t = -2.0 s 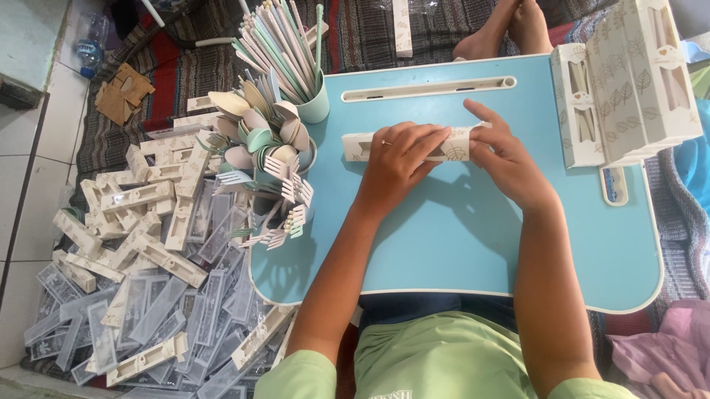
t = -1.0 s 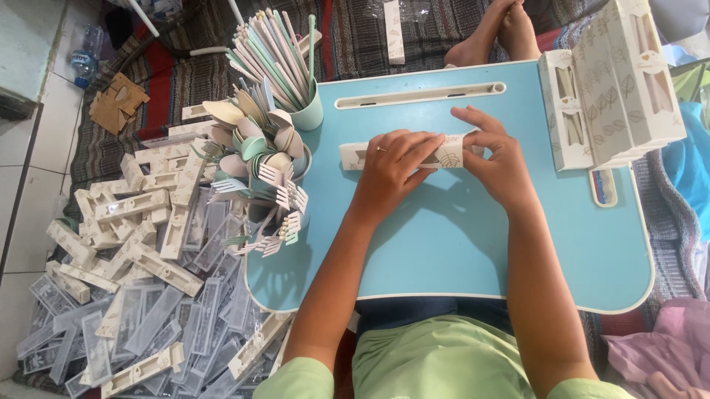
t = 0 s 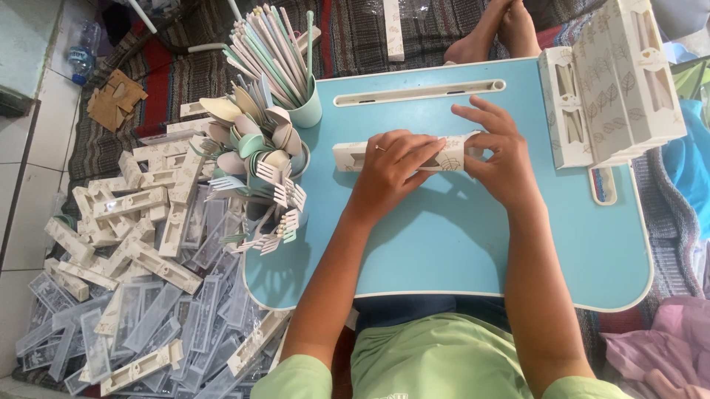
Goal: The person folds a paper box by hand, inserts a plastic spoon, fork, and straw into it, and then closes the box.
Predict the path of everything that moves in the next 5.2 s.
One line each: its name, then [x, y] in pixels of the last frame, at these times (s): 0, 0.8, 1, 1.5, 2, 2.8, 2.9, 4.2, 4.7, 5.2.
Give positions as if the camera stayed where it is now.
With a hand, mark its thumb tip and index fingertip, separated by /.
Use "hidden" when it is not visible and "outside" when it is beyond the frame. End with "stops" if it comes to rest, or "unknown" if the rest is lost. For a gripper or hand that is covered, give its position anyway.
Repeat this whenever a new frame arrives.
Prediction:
white leaf-patterned paper box: [403, 154] [404, 153] [405, 153] [397, 149] [385, 169] [388, 158] [387, 156] [402, 122] [397, 118] [403, 122]
pale pink plastic fork: hidden hidden hidden hidden hidden [259, 191] [288, 168] [552, 153] [547, 140] [525, 126]
left hand: [432, 175]/[443, 142] [432, 174]/[444, 142] [431, 174]/[443, 142] [422, 168]/[432, 132] [417, 185]/[421, 154] [418, 164]/[414, 144] [421, 155]/[414, 147] [420, 144]/[390, 136] [417, 137]/[416, 120] [422, 140]/[431, 121]
right hand: [456, 159]/[464, 157] [456, 161]/[463, 163] [455, 160]/[463, 162] [463, 143]/[462, 136] [419, 165]/[415, 153] [290, 182]/[283, 149] [328, 155]/[326, 119] [619, 128]/[647, 126] [622, 126]/[649, 133] [580, 119]/[602, 121]

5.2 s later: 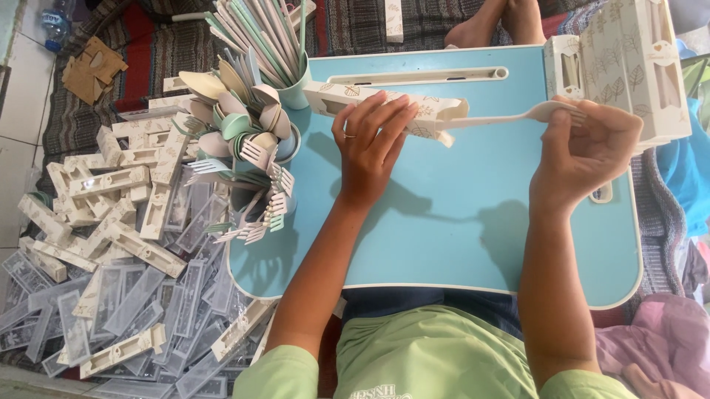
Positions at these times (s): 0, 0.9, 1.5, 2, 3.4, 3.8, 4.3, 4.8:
white leaf-patterned paper box: [385, 109] [386, 110] [391, 113] [393, 115] [390, 119] [399, 118] [471, 73] [460, 80]
pale pink plastic fork: [510, 117] [502, 120] [493, 118] [490, 123] [429, 122] [417, 124] [497, 84] [485, 91]
left hand: [404, 128]/[412, 108] [407, 129]/[414, 109] [406, 131]/[412, 109] [411, 133]/[412, 109] [414, 133]/[420, 110] [422, 136]/[428, 112] [386, 119]/[352, 78] [377, 114]/[350, 75]
right hand: [566, 112]/[587, 116] [553, 115]/[576, 116] [547, 112]/[570, 112] [545, 117]/[568, 121] [478, 130]/[499, 133] [447, 140]/[480, 133] [539, 105]/[576, 113] [530, 105]/[567, 112]

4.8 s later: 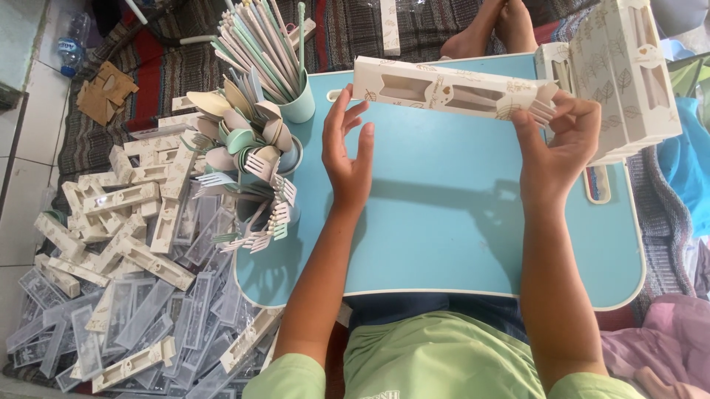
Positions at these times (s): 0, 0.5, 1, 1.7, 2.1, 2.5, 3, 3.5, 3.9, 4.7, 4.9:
white leaf-patterned paper box: [449, 90] [434, 105] [427, 109] [424, 112] [415, 122] [414, 120] [418, 140] [431, 150] stops
pale pink plastic fork: [475, 99] [462, 109] [460, 113] [460, 114] [480, 117] [525, 111] [569, 112] [513, 126] [470, 116] [484, 128] [484, 129]
left hand: [371, 124]/[345, 89] [353, 119]/[337, 99] [344, 118]/[330, 102] [344, 123]/[326, 100] [340, 132]/[333, 97] [337, 132]/[329, 102] [351, 136]/[353, 113] [379, 136]/[386, 120] [428, 160]/[427, 153] [442, 169]/[435, 163] [442, 170]/[435, 164]
right hand: [519, 111]/[555, 116] [509, 125]/[521, 113] [548, 119]/[523, 111] [544, 115]/[523, 112] [557, 107]/[546, 103] [616, 101]/[600, 103] [659, 102]/[641, 104] [596, 105]/[601, 99] [520, 117]/[537, 98] [475, 141]/[478, 133] [476, 141]/[480, 135]

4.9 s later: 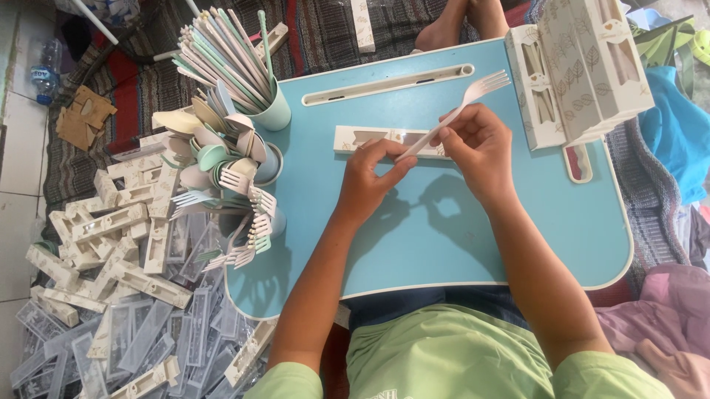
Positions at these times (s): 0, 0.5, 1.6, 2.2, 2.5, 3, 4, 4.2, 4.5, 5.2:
white leaf-patterned paper box: [397, 142] [397, 142] [397, 142] [397, 142] [397, 142] [397, 142] [397, 142] [397, 142] [396, 147] [376, 146]
pale pink plastic fork: [450, 117] [451, 117] [452, 121] [451, 122] [451, 123] [451, 121] [446, 123] [479, 113] [507, 102] [494, 108]
left hand: [413, 163]/[405, 157] [413, 163]/[405, 157] [414, 165]/[408, 160] [413, 167]/[408, 160] [414, 168]/[407, 162] [414, 166]/[408, 161] [403, 158]/[400, 147] [404, 164]/[396, 121] [414, 172]/[409, 127] [398, 157]/[391, 117]
right hand: [445, 130]/[447, 124] [446, 130]/[446, 123] [446, 134]/[447, 129] [447, 134]/[447, 132] [447, 135]/[449, 134] [444, 136]/[447, 130] [474, 110]/[484, 92] [513, 96]/[517, 100] [557, 83]/[557, 87] [534, 87]/[551, 84]

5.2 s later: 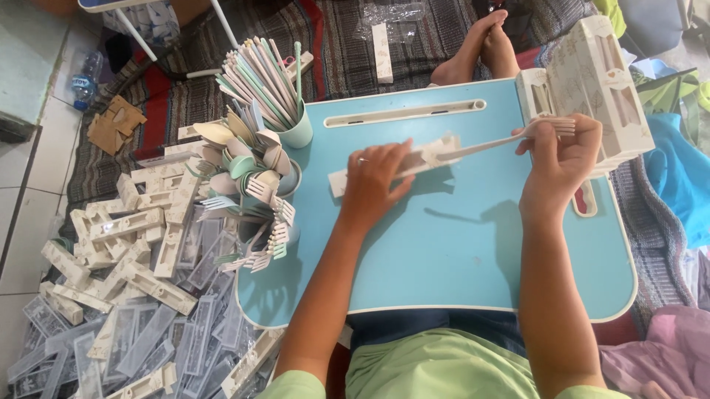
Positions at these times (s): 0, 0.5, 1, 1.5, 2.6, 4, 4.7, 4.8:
white leaf-patterned paper box: [394, 165] [382, 145] [387, 146] [391, 148] [395, 148] [389, 150] stops
pale pink plastic fork: [506, 140] [506, 139] [499, 133] [486, 136] [482, 137] [459, 142] stops
left hand: [412, 178]/[409, 140] [392, 161]/[383, 128] [397, 163]/[393, 130] [402, 164]/[400, 133] [404, 165]/[407, 133] stops
right hand: [545, 124]/[560, 122] [549, 124]/[561, 120] [543, 125]/[562, 122] [530, 125]/[545, 122] [527, 127]/[541, 122] [505, 131]/[518, 132] stops

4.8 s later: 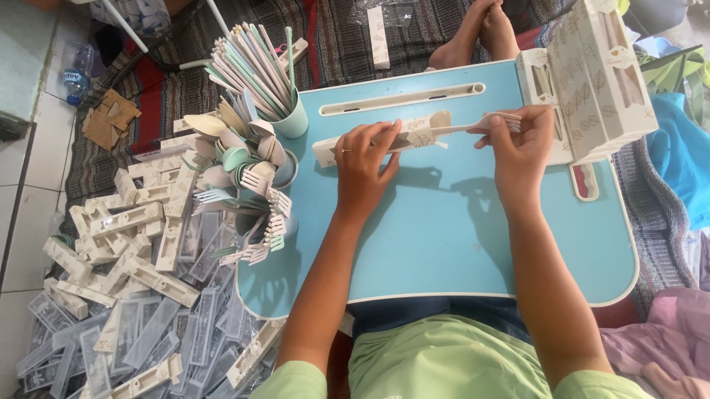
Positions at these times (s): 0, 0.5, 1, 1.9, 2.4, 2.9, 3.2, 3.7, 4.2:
pale pink plastic fork: [453, 129] [441, 136] [429, 139] [415, 142] [417, 141] [410, 144] [402, 145] stops
left hand: [397, 155]/[399, 123] [405, 156]/[409, 128] [405, 157]/[409, 128] [406, 159]/[412, 129] [405, 159]/[412, 129] [406, 161]/[412, 130] [400, 157]/[404, 127] stops
right hand: [498, 115]/[512, 115] [486, 121]/[498, 118] [472, 127]/[481, 115] [452, 136]/[462, 129] [454, 137]/[464, 129] [450, 138]/[460, 131] [460, 137]/[452, 127] stops

